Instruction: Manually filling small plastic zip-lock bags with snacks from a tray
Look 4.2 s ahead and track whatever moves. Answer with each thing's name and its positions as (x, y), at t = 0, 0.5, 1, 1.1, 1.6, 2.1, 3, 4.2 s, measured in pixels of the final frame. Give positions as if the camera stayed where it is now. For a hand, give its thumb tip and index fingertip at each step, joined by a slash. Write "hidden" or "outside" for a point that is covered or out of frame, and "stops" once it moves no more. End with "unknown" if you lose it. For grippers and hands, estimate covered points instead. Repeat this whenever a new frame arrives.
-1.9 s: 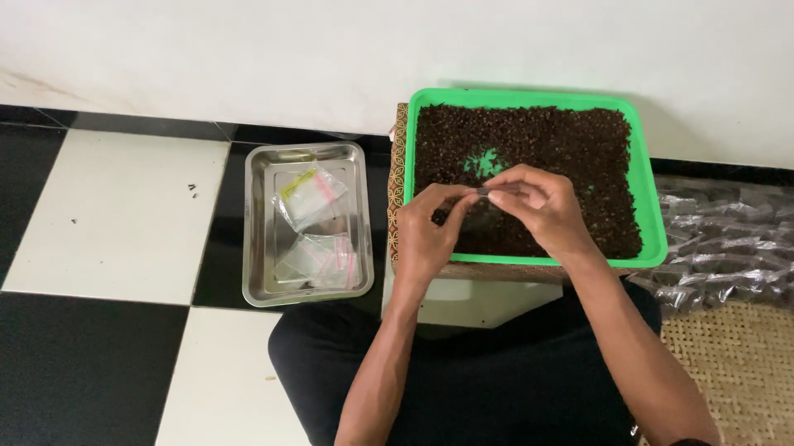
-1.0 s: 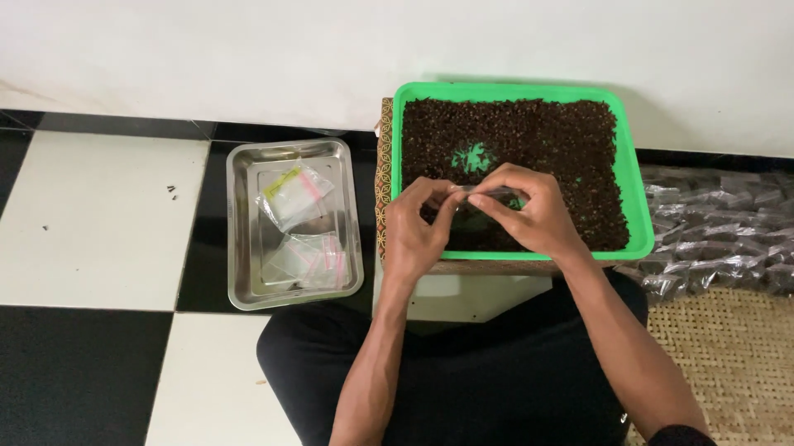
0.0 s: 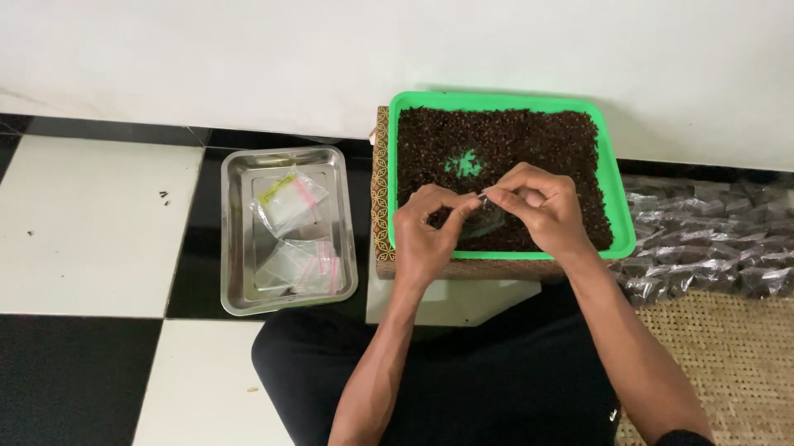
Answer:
small filled zip-lock bag: (481, 216) (485, 215) (534, 230) (554, 234) (721, 260) (751, 303) (690, 314) (664, 306)
left hand: (471, 200)/(475, 202) (482, 200)/(474, 199) (546, 214)/(541, 215) (559, 218)/(554, 217) (705, 243)/(703, 238) (773, 293)/(774, 290) (682, 296)/(692, 275) (679, 308)/(682, 298)
right hand: (491, 191)/(488, 197) (498, 187)/(498, 196) (539, 195)/(536, 198) (560, 200)/(558, 210) (750, 227)/(738, 236) (762, 290)/(750, 275) (700, 313)/(690, 307) (652, 297)/(677, 294)

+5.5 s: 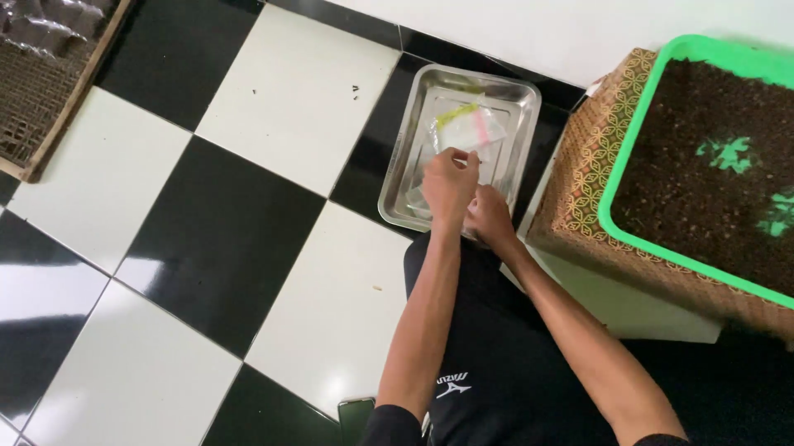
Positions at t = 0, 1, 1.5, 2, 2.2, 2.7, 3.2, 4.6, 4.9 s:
small clear zip-lock bag: hidden (474, 179) (492, 205) (532, 238) (570, 238) (672, 267) (771, 292) (751, 319) (752, 320)
left hand: (475, 157)/(470, 161) (467, 162)/(469, 172) (488, 181)/(474, 208) (541, 223)/(520, 231) (569, 246)/(556, 251) (682, 278)/(682, 288) (780, 322)/(771, 310) (759, 327)/(740, 347) (755, 323)/(725, 338)
right hand: (466, 205)/(471, 199) (486, 166)/(489, 165) (486, 213)/(488, 200) (521, 232)/(522, 232) (537, 254)/(542, 256) (656, 294)/(656, 284) (766, 321)/(751, 310) (733, 329)/(725, 336) (744, 326)/(738, 337)

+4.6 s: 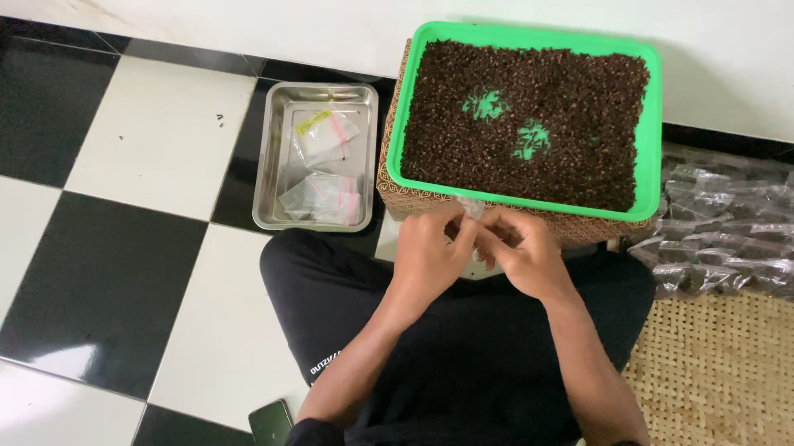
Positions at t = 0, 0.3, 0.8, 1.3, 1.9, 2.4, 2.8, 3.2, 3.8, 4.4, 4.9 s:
small clear zip-lock bag: (471, 221) (472, 220) (468, 221) (468, 226) (472, 227) (520, 202) (476, 165) (454, 153) (451, 152) (432, 138) (430, 130)
left hand: (467, 222)/(465, 243) (468, 221)/(461, 240) (472, 227)/(459, 238) (456, 226)/(445, 237) (474, 254)/(484, 193) (528, 210)/(538, 165) (479, 178)/(491, 125) (471, 170)/(474, 137) (473, 171)/(471, 153) (469, 139)/(460, 119) (463, 131)/(454, 113)
right hand: (470, 232)/(469, 240) (469, 227)/(470, 237) (469, 235)/(475, 247) (484, 219)/(490, 235) (494, 222)/(489, 218) (518, 172)/(521, 187) (469, 159)/(475, 160) (446, 153)/(436, 157) (432, 153)/(429, 152) (415, 97)/(431, 55) (434, 118)/(446, 109)

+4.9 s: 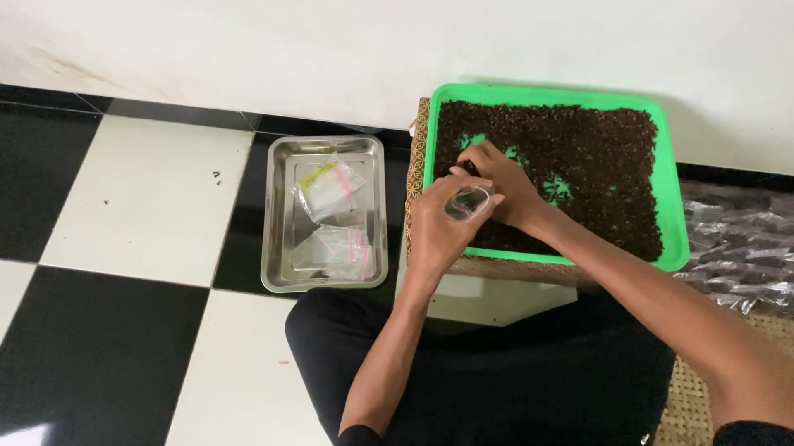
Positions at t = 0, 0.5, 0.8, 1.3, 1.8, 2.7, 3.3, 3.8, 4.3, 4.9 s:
small clear zip-lock bag: (468, 202) (481, 192) (485, 186) (484, 187) (481, 185) (480, 187) (479, 186) (479, 185) (481, 186) (491, 187)
left hand: (503, 202)/(493, 185) (509, 200)/(485, 192) (509, 195)/(477, 188) (498, 193)/(475, 185) (498, 191)/(475, 184) (491, 191)/(474, 187) (491, 191)/(474, 187) (497, 189)/(475, 185) (514, 193)/(497, 190) (515, 207)/(498, 198)
right hand: (452, 178)/(461, 168) (534, 107)/(519, 121) (540, 97)/(525, 110) (537, 95)/(524, 122) (538, 97)/(516, 120) (530, 104)/(508, 127) (533, 109)/(506, 130) (537, 109)/(514, 132) (523, 168)/(515, 146) (509, 181)/(497, 183)

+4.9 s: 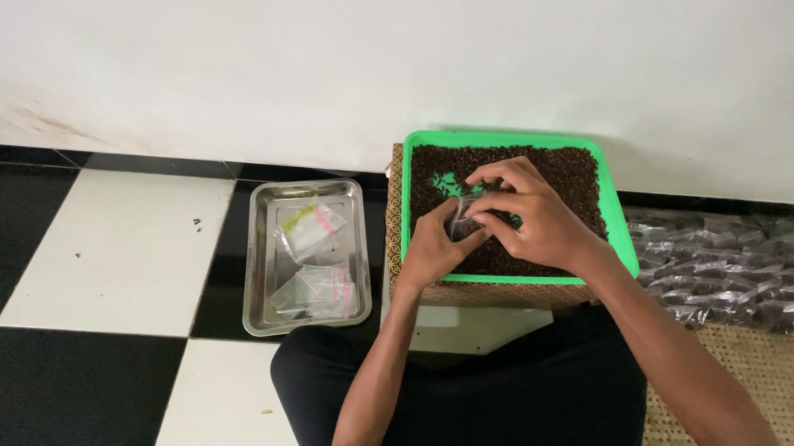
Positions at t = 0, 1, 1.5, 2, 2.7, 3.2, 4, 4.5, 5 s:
small clear zip-lock bag: (465, 219) (448, 222) (452, 219) (459, 220) (458, 222) (458, 221) (456, 221) (454, 221) (458, 230)
left hand: (488, 236)/(472, 229) (476, 223)/(461, 222) (480, 227)/(461, 225) (480, 228)/(461, 222) (473, 226)/(461, 228) (468, 218)/(461, 226) (475, 222)/(461, 223) (478, 223)/(468, 213) (476, 237)/(467, 228)
right hand: (480, 213)/(470, 215) (458, 241)/(449, 220) (497, 169)/(494, 187) (490, 141)/(487, 164) (494, 145)/(495, 180) (495, 146)/(485, 177) (494, 152)/(484, 184) (484, 217)/(470, 212) (478, 230)/(472, 239)

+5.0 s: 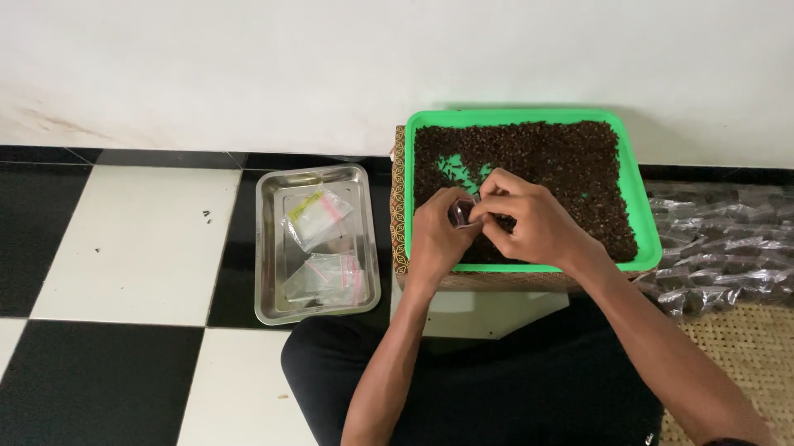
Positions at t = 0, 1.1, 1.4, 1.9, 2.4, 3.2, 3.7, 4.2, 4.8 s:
left hand: (483, 221)/(473, 212) (499, 222)/(493, 208) (497, 223)/(493, 212) (485, 209)/(479, 210) (489, 207)/(476, 208) (493, 214)/(473, 210) (485, 213)/(465, 214) stops
right hand: (484, 214)/(477, 224) (484, 284)/(501, 286) outside (489, 274)/(501, 262) (505, 244)/(501, 219) (530, 155)/(511, 155) (502, 134)/(487, 156) (498, 143)/(484, 165) (494, 146)/(479, 159)

